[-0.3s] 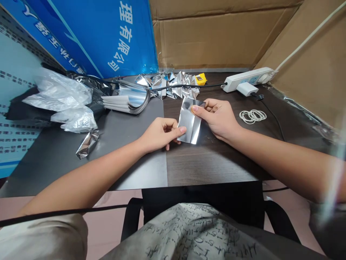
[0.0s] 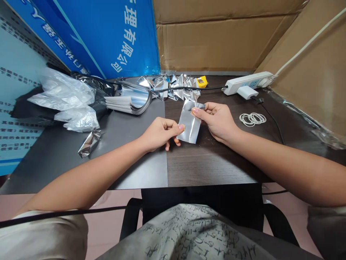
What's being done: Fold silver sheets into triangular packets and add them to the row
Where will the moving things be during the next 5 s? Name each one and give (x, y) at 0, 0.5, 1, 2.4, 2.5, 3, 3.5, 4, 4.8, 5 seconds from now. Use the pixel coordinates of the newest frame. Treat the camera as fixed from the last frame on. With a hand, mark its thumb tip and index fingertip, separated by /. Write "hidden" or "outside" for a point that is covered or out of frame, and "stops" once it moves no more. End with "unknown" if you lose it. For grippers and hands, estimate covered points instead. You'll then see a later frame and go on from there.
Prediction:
silver foil sheet: (190, 122) (187, 123) (185, 125) (185, 131) (185, 132) (186, 131) (185, 131) (185, 137) (178, 134) (180, 137)
left hand: (192, 128)/(178, 137) (189, 125)/(175, 133) (188, 121)/(179, 133) (185, 133)/(183, 132) (185, 133)/(183, 132) (184, 130)/(178, 131) (185, 130)/(179, 131) (187, 133)/(177, 132) (186, 136)/(180, 132) (181, 129)/(183, 114)
right hand: (189, 112)/(198, 114) (189, 111)/(191, 106) (186, 131)/(179, 130) (187, 134)/(183, 134) (187, 133)/(185, 134) (187, 130)/(187, 132) (187, 129)/(187, 131) (187, 124)/(188, 125) (181, 123)/(186, 121) (182, 125)/(187, 123)

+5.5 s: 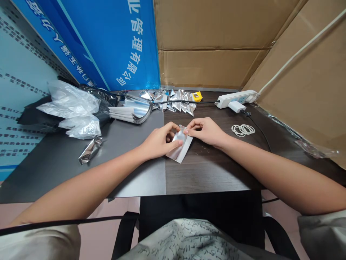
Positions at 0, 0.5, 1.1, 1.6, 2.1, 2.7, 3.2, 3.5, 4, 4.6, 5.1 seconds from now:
silver foil sheet: (180, 144) (179, 143) (180, 148) (180, 153) stops
left hand: (182, 141)/(180, 132) (175, 142)/(170, 139) (173, 140)/(168, 139) (172, 142)/(174, 140) (171, 143)/(174, 144) (168, 144)/(172, 145) (167, 144)/(171, 145) (166, 143)/(170, 147) (164, 143)/(169, 148) (159, 140)/(166, 147) (165, 148)/(172, 149)
right hand: (183, 133)/(186, 133) (188, 141)/(194, 138) (183, 148)/(182, 146) (181, 150)/(177, 147) (181, 148)/(178, 143) (179, 148)/(177, 147) (183, 151)/(172, 146) (185, 150)/(174, 148) (185, 149)/(175, 149) (183, 151)/(175, 150) (179, 150)/(176, 149)

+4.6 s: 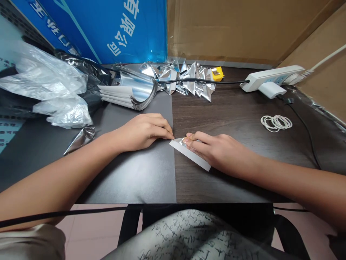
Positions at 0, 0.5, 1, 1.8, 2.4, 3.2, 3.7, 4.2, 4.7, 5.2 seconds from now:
silver foil sheet: (190, 152) (192, 152) (193, 150) (191, 149) (194, 150) (195, 168) (193, 148) (188, 146) (186, 146) (186, 144)
left hand: (167, 134)/(175, 143) (175, 145)/(183, 145) (175, 147)/(182, 145) (167, 140)/(180, 140) (197, 171)/(202, 158) (204, 208)/(191, 206) (186, 162)/(180, 159) (186, 154)/(178, 152) (181, 153)/(174, 153) (180, 148)/(172, 149)
right hand: (197, 148)/(186, 146) (194, 148)/(187, 145) (195, 144)/(192, 141) (196, 150)/(187, 145) (193, 145)/(199, 143) (204, 178)/(200, 172) (201, 150)/(200, 150) (189, 160)/(194, 159) (187, 156)/(196, 158) (187, 153)/(197, 157)

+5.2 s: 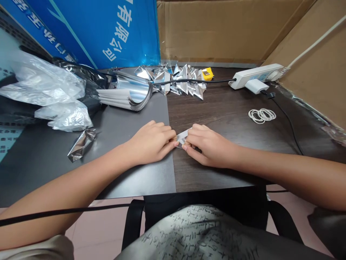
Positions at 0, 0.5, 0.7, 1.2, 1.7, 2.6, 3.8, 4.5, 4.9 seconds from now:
left hand: (177, 143)/(170, 145) (175, 142)/(168, 146) (175, 142)/(169, 146) (175, 142)/(168, 147) (175, 142)/(168, 147) (176, 155)/(173, 153) (179, 152)/(174, 151) stops
right hand: (183, 147)/(193, 151) (183, 146)/(191, 151) (183, 146)/(190, 151) (183, 146)/(190, 151) (183, 146)/(185, 148) (188, 146)/(183, 150) (200, 144)/(189, 153) (198, 142)/(191, 153) (199, 141)/(190, 154)

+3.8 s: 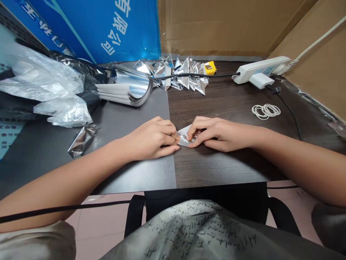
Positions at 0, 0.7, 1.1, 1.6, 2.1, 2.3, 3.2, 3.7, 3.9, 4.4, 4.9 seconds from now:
silver foil sheet: (185, 136) (185, 136) (185, 136) (185, 136) (185, 136) (185, 136) (182, 136) (185, 152) (181, 160) (184, 146) (186, 147)
left hand: (180, 148)/(174, 147) (179, 148)/(176, 148) (180, 148)/(176, 147) (179, 148)/(176, 148) (180, 148)/(175, 148) (180, 149)/(175, 148) (173, 145)/(164, 147) (191, 209)/(184, 175) (193, 190)/(178, 196) (188, 169)/(183, 168) (186, 164)/(185, 165)
right hand: (201, 140)/(190, 149) (199, 138)/(191, 149) (200, 136)/(191, 150) (199, 138)/(192, 151) (198, 141)/(189, 152) (199, 139)/(189, 151) (199, 143)/(186, 149) (199, 176)/(201, 171) (200, 195)/(205, 186) (192, 164)/(190, 164) (198, 170)/(192, 172)

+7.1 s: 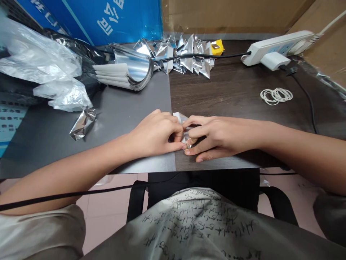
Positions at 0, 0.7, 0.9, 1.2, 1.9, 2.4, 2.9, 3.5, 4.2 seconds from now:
silver foil sheet: (185, 131) (186, 126) (184, 123) (185, 132) stops
left hand: (184, 144)/(173, 143) (173, 123)/(175, 125) (174, 126)/(170, 129) (186, 134)/(184, 130) (189, 123)/(181, 125) (188, 146)/(185, 122) (188, 140)/(183, 124) (187, 139)/(187, 120) (189, 139)/(187, 122)
right hand: (199, 163)/(189, 158) (202, 149)/(198, 144) (203, 133)/(197, 131) (200, 124)/(192, 120) (196, 117)/(189, 117) (195, 117)/(188, 117) (196, 119)/(187, 116) (197, 117)/(190, 118) (201, 168)/(191, 148)

